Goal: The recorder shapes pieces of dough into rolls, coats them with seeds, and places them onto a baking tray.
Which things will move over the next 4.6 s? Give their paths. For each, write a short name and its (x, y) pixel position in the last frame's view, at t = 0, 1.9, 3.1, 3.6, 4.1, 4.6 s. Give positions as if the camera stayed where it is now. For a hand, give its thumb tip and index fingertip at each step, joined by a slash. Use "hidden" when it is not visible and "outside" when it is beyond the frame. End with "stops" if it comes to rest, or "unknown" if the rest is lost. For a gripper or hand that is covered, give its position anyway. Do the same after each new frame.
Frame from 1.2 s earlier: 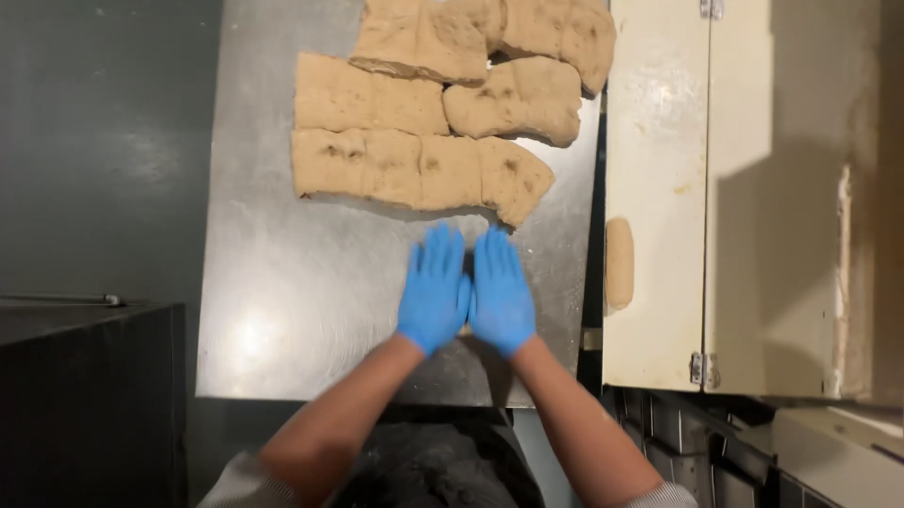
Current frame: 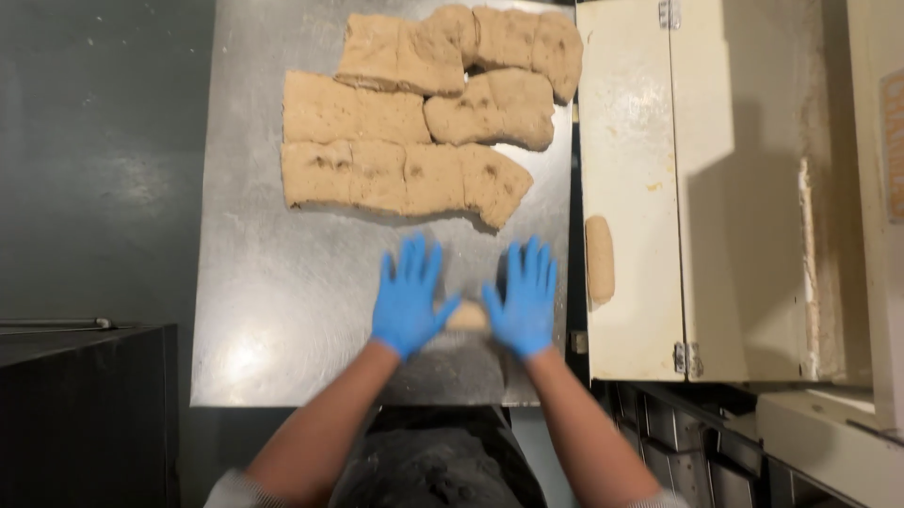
tapered dough roll: (466, 316) outside outside outside outside outside
left hand: (454, 303)/(424, 250) outside outside outside outside outside
right hand: (487, 301)/(522, 260) outside outside outside outside outside

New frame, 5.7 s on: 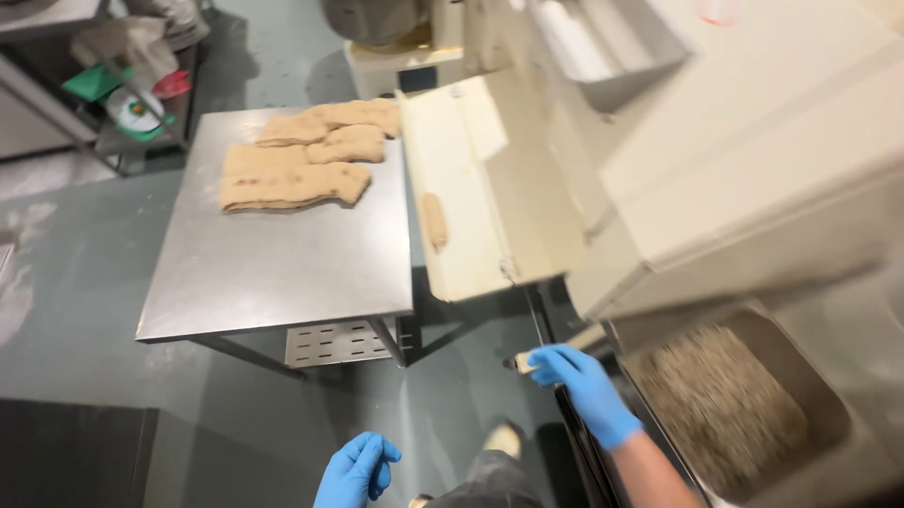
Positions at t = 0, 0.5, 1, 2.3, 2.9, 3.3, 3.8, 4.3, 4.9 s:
tapered dough roll: (434, 220) (444, 226) (341, 201) (334, 253) (329, 282) (350, 235) (427, 268) (547, 319) (785, 362)
left hand: (380, 440)/(393, 459) (311, 355)/(328, 358) (279, 250)/(286, 262) (338, 289)/(334, 254) (313, 319)/(318, 287) (354, 262)/(364, 231) unknown
right hand: (552, 357)/(534, 356) (445, 212)/(455, 226) (344, 222)/(363, 207) (347, 279)/(372, 245) (351, 312)/(371, 276) (419, 201)/(433, 181) (867, 294)/(885, 290) (888, 321)/(880, 323) (878, 416)/(849, 368)

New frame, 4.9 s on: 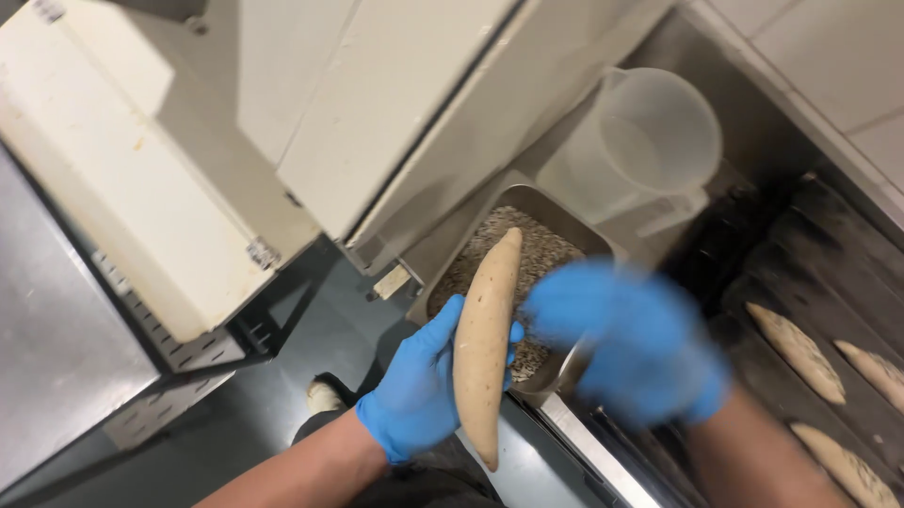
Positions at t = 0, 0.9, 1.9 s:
tapered dough roll: (484, 346) (527, 310) (847, 280)
left hand: (453, 302)/(509, 314) (543, 297)/(531, 294) (815, 276)/(828, 261)
right hand: (574, 376)/(546, 318) outside/(630, 481) (863, 305)/(873, 283)

